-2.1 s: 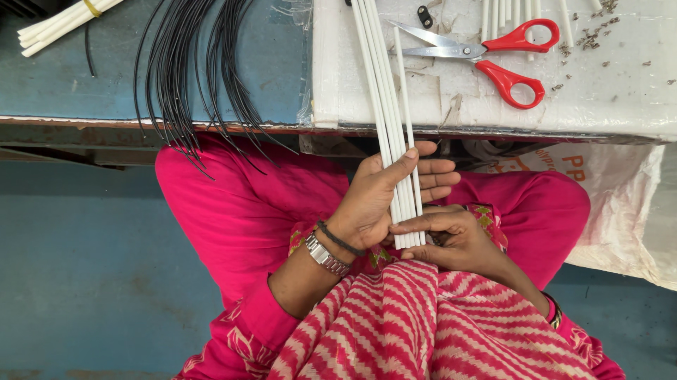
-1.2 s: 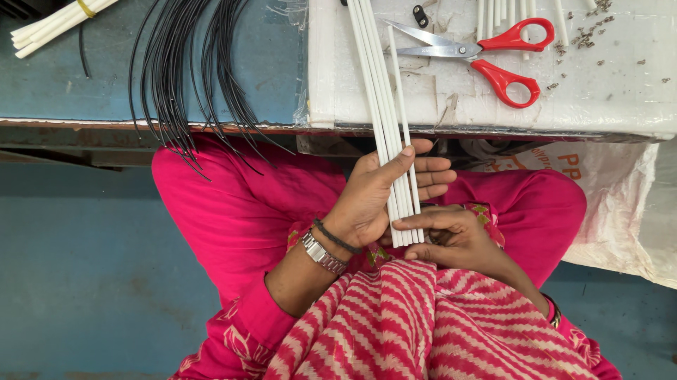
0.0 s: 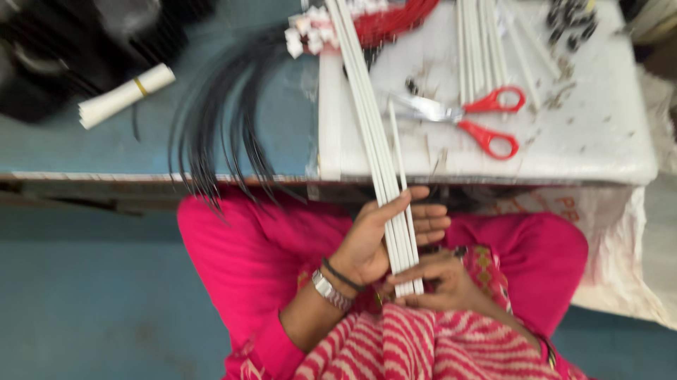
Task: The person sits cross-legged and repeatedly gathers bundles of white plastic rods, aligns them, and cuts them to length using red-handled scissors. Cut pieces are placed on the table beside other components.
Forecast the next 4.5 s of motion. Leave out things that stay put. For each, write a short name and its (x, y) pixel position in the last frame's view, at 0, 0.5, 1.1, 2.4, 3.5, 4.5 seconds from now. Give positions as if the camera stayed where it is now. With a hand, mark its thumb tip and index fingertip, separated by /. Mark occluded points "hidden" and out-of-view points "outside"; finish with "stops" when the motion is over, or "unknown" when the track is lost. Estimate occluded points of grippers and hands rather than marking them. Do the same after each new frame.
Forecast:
bundle of long white rods: (368, 116) (359, 106) (388, 136) stops
short white rod: (405, 195) (398, 221) (404, 179) (405, 171) stops
left hand: (402, 193)/(426, 191) (385, 159)/(407, 160) (390, 87)/(413, 89) stops
right hand: (402, 301)/(391, 280) (404, 321)/(393, 302) (397, 298)/(385, 271) (395, 297)/(381, 261) (390, 292)/(380, 263) (403, 293)/(387, 257)

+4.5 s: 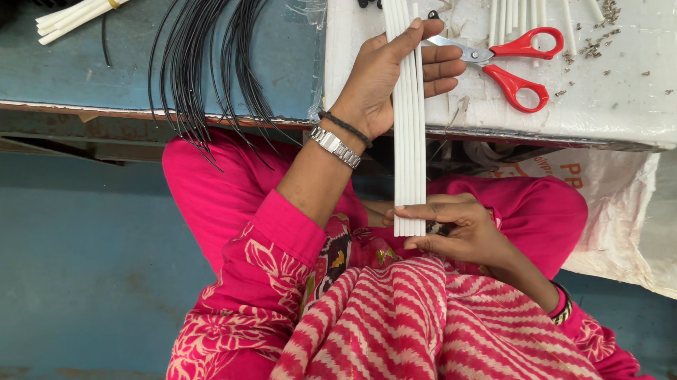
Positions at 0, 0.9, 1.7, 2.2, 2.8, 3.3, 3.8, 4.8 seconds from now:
bundle of long white rods: (407, 79) (406, 70) (385, 19) (340, 53) (347, 97) (347, 95) (337, 60) (345, 88)
short white rod: (422, 119) (419, 121) (406, 137) (379, 160) (370, 146) (369, 144) (370, 165) (369, 150)
left hand: (416, 22)/(441, 26) (415, 22)/(440, 28) (403, 32)/(425, 43) (365, 68)/(380, 63) (350, 64)/(376, 67) (349, 63)/(375, 70) (348, 70)/(374, 78) (349, 60)/(367, 79)
right hand: (410, 248)/(396, 211) (407, 243)/(392, 216) (391, 239)/(379, 209) (383, 258)/(369, 234) (375, 274)/(360, 244) (374, 269)/(359, 240) (372, 264)/(358, 236) (371, 278)/(354, 245)

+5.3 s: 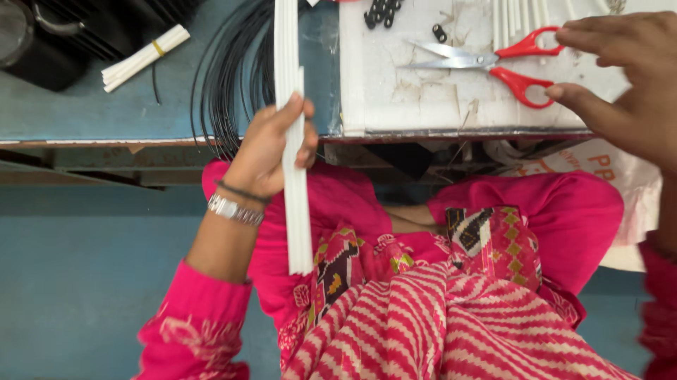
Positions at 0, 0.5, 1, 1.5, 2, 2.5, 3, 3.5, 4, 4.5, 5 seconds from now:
red-handled scissors: (488, 61) (507, 49) (514, 54) (522, 59) (397, 207) (316, 212) (317, 214) (316, 214) (318, 215) stops
bundle of long white rods: (288, 90) (277, 124) (293, 116) (288, 121) (283, 150) (280, 161) (279, 167) (274, 169) (268, 176) (263, 176) (261, 177)
short white rod: (306, 171) (266, 228) (272, 249) (266, 250) (262, 285) (255, 296) (254, 299) hidden hidden hidden hidden
left hand: (295, 95)/(309, 114) (271, 159)/(284, 177) (280, 181)/(294, 201) (276, 187)/(290, 207) (271, 216)/(285, 239) (268, 231)/(282, 259) (266, 233)/(281, 260) (264, 233)/(278, 262) (262, 233)/(274, 261) (258, 234)/(267, 262) (258, 233)/(265, 261)
right hand: (549, 93)/(562, 40) (537, 75)/(546, 28) unknown

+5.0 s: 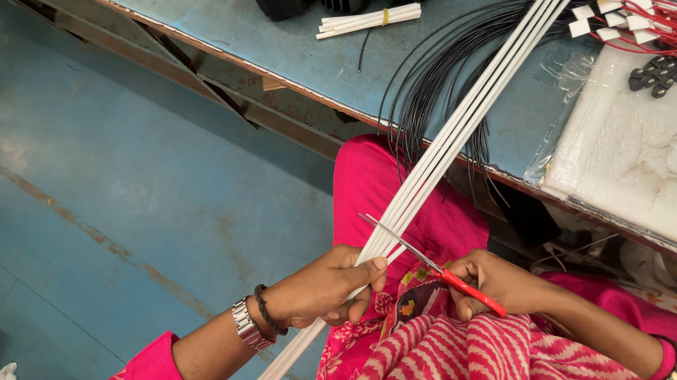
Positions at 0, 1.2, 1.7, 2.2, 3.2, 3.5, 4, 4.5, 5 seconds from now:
red-handled scissors: (434, 266) (433, 261) (426, 258) (430, 259) (434, 258) (458, 254) (643, 318) (648, 372) (633, 362)
bundle of long white rods: (407, 206) (413, 206) (422, 208) (421, 205) (485, 103) (518, 76) stops
bunch of short white rod pieces: hidden hidden hidden hidden (326, 315) (330, 313) (451, 231) outside outside
left hand: (380, 261)/(374, 293) (394, 262)/(385, 294) (401, 269)/(388, 301) (402, 265)/(389, 299) (397, 261)/(385, 294) (402, 261)/(389, 295) (572, 174)/(558, 208) outside outside
right hand: (454, 323)/(467, 306) (455, 323)/(467, 299) (458, 319)/(445, 294) (458, 318)/(464, 296) (454, 314)/(468, 296) (488, 313)/(448, 286) outside/(556, 326) outside outside/(586, 362)

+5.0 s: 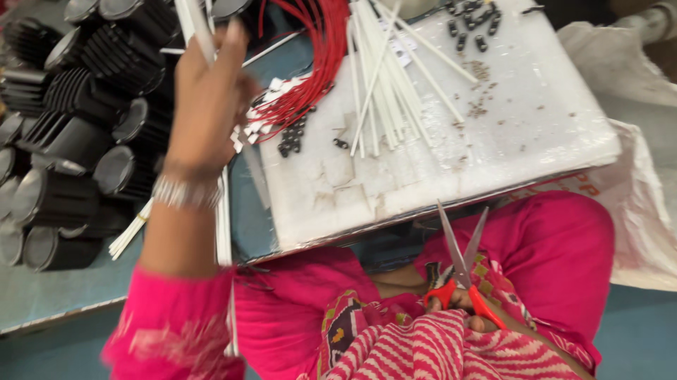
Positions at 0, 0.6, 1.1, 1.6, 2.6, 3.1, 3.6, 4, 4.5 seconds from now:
red-handled scissors: (463, 277) (339, 225) (366, 218) (352, 226) (390, 245) (512, 370) outside (491, 373) (426, 376)
bundle of long white rods: (222, 216) (222, 216) (222, 216) (238, 188) (292, 195) (292, 200) (321, 203) (307, 207) (307, 218)
short white rod: (227, 106) (268, 250) (337, 269) (297, 240) (338, 250) (343, 245) (348, 241) (328, 234) (329, 253)
left hand: (230, 41)/(243, 53) (227, 228)/(264, 217) (190, 274)/(192, 261) (256, 265)/(285, 264) (324, 251)/(349, 228) (301, 227)/(321, 208) (358, 260)/(380, 243) (344, 259)/(359, 238) (349, 277)/(369, 257)
right hand: (471, 311)/(445, 301) (319, 278)/(321, 264) (337, 271)/(340, 258) (322, 275)/(326, 261) (361, 274)/(365, 251) outside/(448, 281) outside/(436, 277) outside/(418, 296) (379, 354)/(392, 286)

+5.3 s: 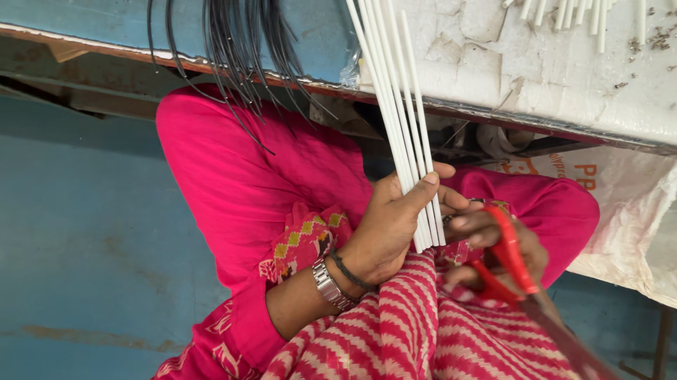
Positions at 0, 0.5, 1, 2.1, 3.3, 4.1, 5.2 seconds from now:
red-handled scissors: (531, 300) (490, 280) (465, 276) (506, 267) (450, 193) (551, 70) (556, 72)
bundle of long white rods: (391, 90) (395, 92) (386, 44) outside outside outside outside
short white rod: (422, 127) (425, 134) (429, 137) (531, 28) (447, 51) (443, 50) (459, 35)
left hand: (430, 176)/(450, 172) (426, 179)/(442, 181) (430, 173)/(445, 175) (538, 59)/(556, 71) (447, 57)/(464, 67) (447, 52)/(467, 66) (459, 36)/(479, 55)
right hand: (448, 282)/(473, 250) (428, 273)/(423, 241) (417, 258)/(417, 233) (439, 212)/(454, 190) (416, 168)/(424, 134) (597, 96)/(604, 91) (425, 177)/(427, 137)

